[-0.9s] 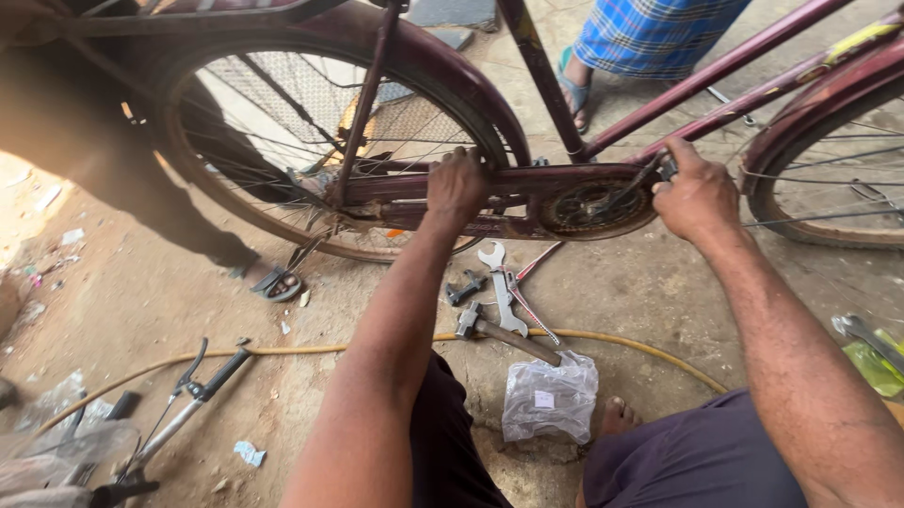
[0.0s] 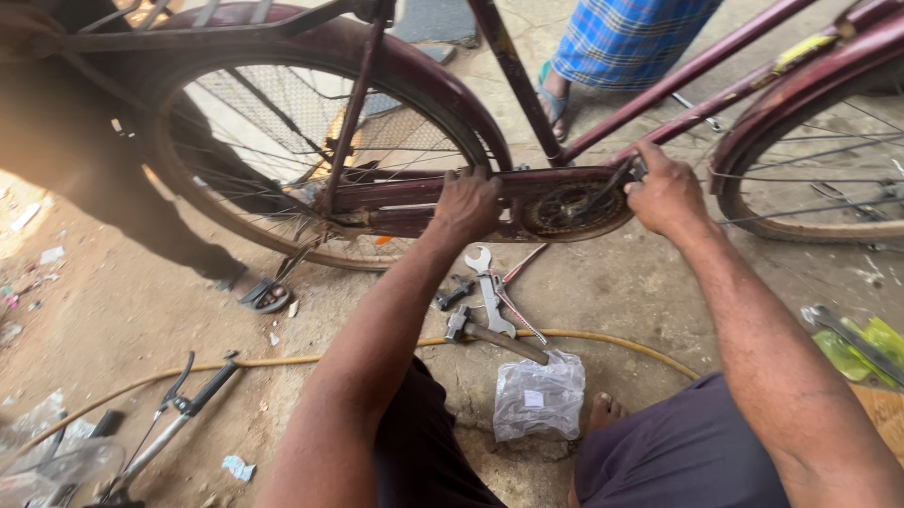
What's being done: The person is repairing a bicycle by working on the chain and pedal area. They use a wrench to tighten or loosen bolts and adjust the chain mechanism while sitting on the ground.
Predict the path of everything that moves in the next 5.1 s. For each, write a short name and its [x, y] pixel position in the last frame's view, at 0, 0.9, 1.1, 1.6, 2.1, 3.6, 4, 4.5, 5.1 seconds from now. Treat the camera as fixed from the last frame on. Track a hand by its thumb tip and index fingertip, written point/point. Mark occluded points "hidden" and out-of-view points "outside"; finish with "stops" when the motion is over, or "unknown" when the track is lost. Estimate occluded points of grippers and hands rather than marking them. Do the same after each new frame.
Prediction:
left hand: [499, 200]/[495, 186] [476, 212]/[496, 187] [477, 213]/[495, 191] [490, 193]/[482, 179] [478, 191]/[469, 178] [497, 71]/[466, 40] [499, 227]/[492, 209] [473, 202]/[472, 195] [459, 195]/[469, 197]
right hand: [629, 190]/[640, 139] [620, 182]/[643, 124] [628, 187]/[659, 128] [624, 188]/[640, 139] stops

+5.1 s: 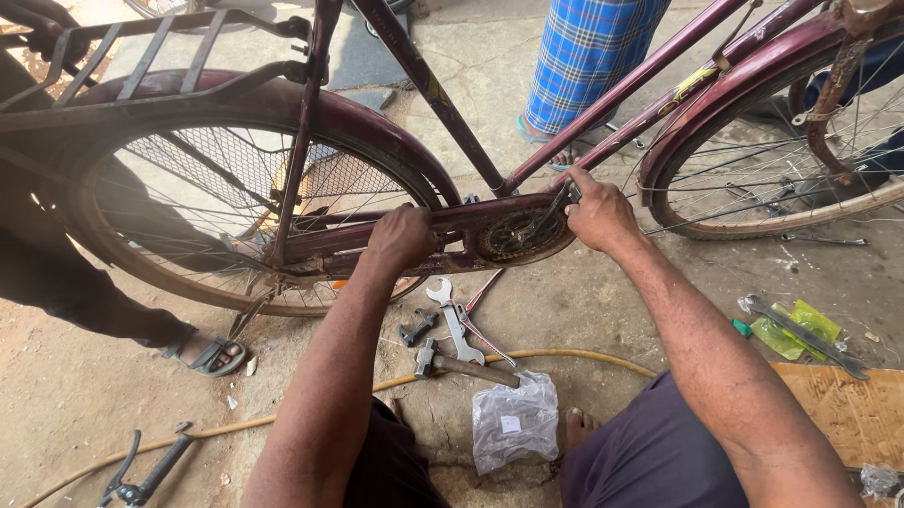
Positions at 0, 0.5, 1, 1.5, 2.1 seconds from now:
bicycle pedal and crank arm: [569, 193] [535, 218] [496, 227] stops
left hand: [411, 234]/[422, 235] [421, 234]/[426, 227] [423, 233]/[429, 228] [445, 228]/[449, 220] [443, 227]/[447, 224]
right hand: [570, 213]/[577, 168] [535, 221]/[531, 232] [521, 226]/[508, 190] [508, 262]/[485, 227] [499, 270]/[489, 244]

